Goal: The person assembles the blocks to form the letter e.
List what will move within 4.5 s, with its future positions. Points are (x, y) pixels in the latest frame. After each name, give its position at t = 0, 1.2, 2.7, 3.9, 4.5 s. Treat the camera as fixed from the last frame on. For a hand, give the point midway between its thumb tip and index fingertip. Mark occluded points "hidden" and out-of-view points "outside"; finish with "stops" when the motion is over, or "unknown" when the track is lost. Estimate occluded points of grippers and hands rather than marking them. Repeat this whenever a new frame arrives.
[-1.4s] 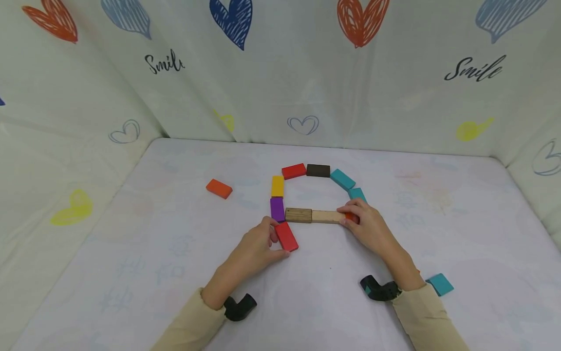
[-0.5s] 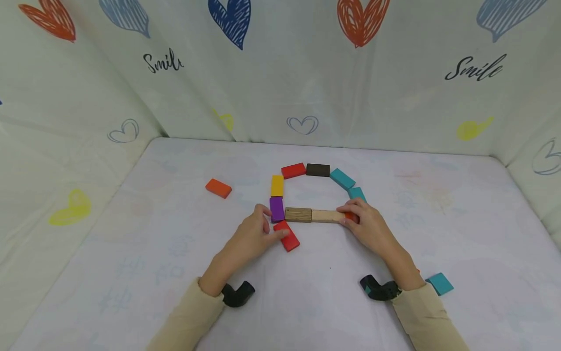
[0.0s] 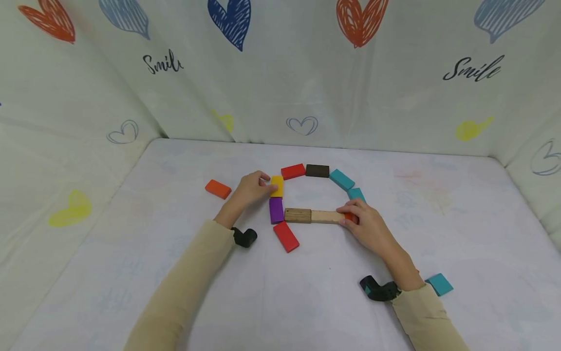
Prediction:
left hand: (269, 184) (271, 182) (315, 165) stops

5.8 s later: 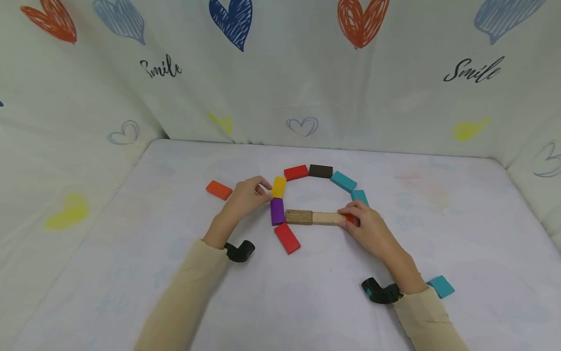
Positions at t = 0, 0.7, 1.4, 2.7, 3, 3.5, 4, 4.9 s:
left hand: (269, 195) (267, 208) stops
right hand: (338, 219) (350, 205) (349, 182) (354, 181) (362, 189) (363, 192) (363, 193) (366, 188)

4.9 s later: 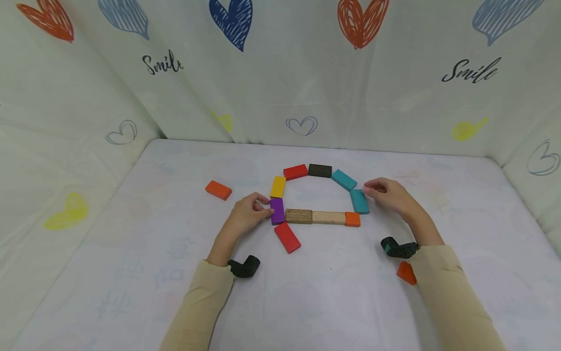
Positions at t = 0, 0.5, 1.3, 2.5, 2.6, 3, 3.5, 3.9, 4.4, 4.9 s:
left hand: (267, 208) (267, 208) (272, 208) (272, 208) (272, 208) (271, 208) (271, 208) (240, 190) (203, 189) (208, 196)
right hand: (364, 188) (368, 202) (410, 260) (397, 250) (390, 239) (373, 206) (372, 204) (368, 204) stops

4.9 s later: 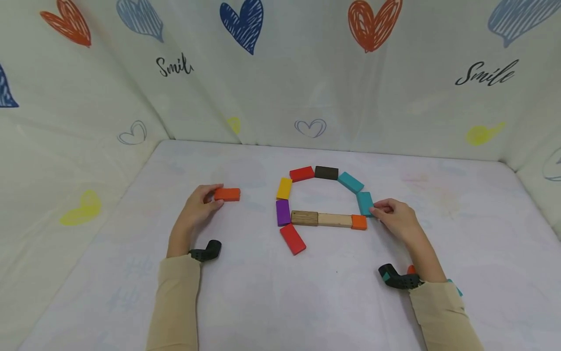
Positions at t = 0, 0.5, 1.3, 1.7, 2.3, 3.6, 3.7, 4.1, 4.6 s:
long orange block: (227, 195) (230, 198) (309, 240) (319, 252) (319, 260) stops
left hand: (216, 194) (222, 201) (300, 243) (311, 255) (311, 263) (306, 261) (306, 261) (306, 261) (310, 259)

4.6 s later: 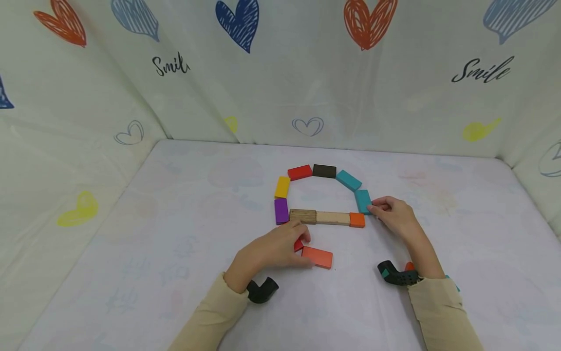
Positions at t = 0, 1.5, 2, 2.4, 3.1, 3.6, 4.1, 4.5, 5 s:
small orange block: (409, 266) (409, 266) (409, 266) (409, 266) (404, 267) (380, 264) (358, 265) (347, 264) (342, 262)
left hand: (308, 257) (277, 208) unknown
right hand: (372, 206) (382, 199) (407, 247) (424, 278) (410, 273) (385, 273) (361, 272) (352, 271) (344, 269)

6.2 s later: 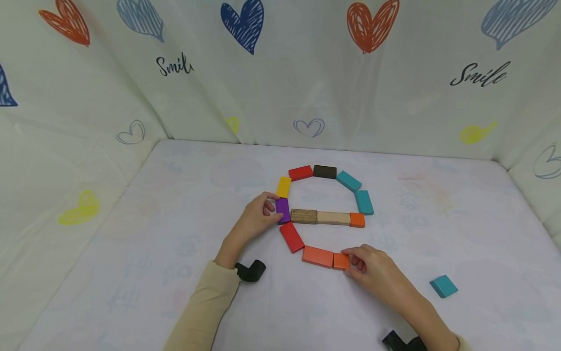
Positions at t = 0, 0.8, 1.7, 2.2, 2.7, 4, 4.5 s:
small teal block: (444, 286) (444, 286) (444, 286) (444, 286) (445, 287) (396, 272) (370, 268)
right hand: (343, 267) (359, 268) (434, 283) (442, 292) (450, 293) (396, 279) (367, 274)

